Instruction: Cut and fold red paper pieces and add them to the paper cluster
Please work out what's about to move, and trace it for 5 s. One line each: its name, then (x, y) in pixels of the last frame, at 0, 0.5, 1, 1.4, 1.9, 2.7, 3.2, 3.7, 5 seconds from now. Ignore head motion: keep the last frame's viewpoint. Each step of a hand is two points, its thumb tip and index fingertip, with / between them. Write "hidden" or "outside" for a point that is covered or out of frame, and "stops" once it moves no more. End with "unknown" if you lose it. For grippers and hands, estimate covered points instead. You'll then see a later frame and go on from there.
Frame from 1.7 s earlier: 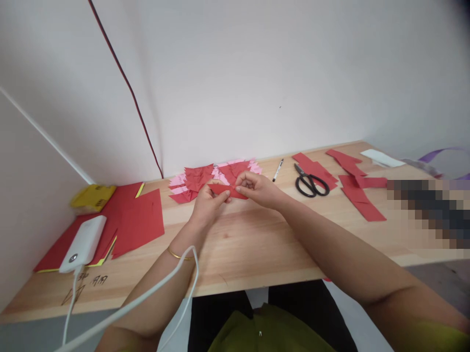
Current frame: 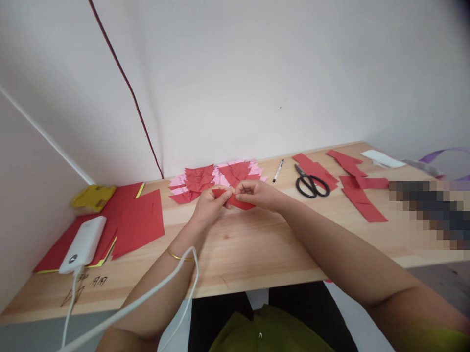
left hand: (233, 191)/(232, 193) (236, 195)/(232, 189) (235, 197)/(232, 188) (235, 197)/(231, 188) (236, 198)/(232, 186) stops

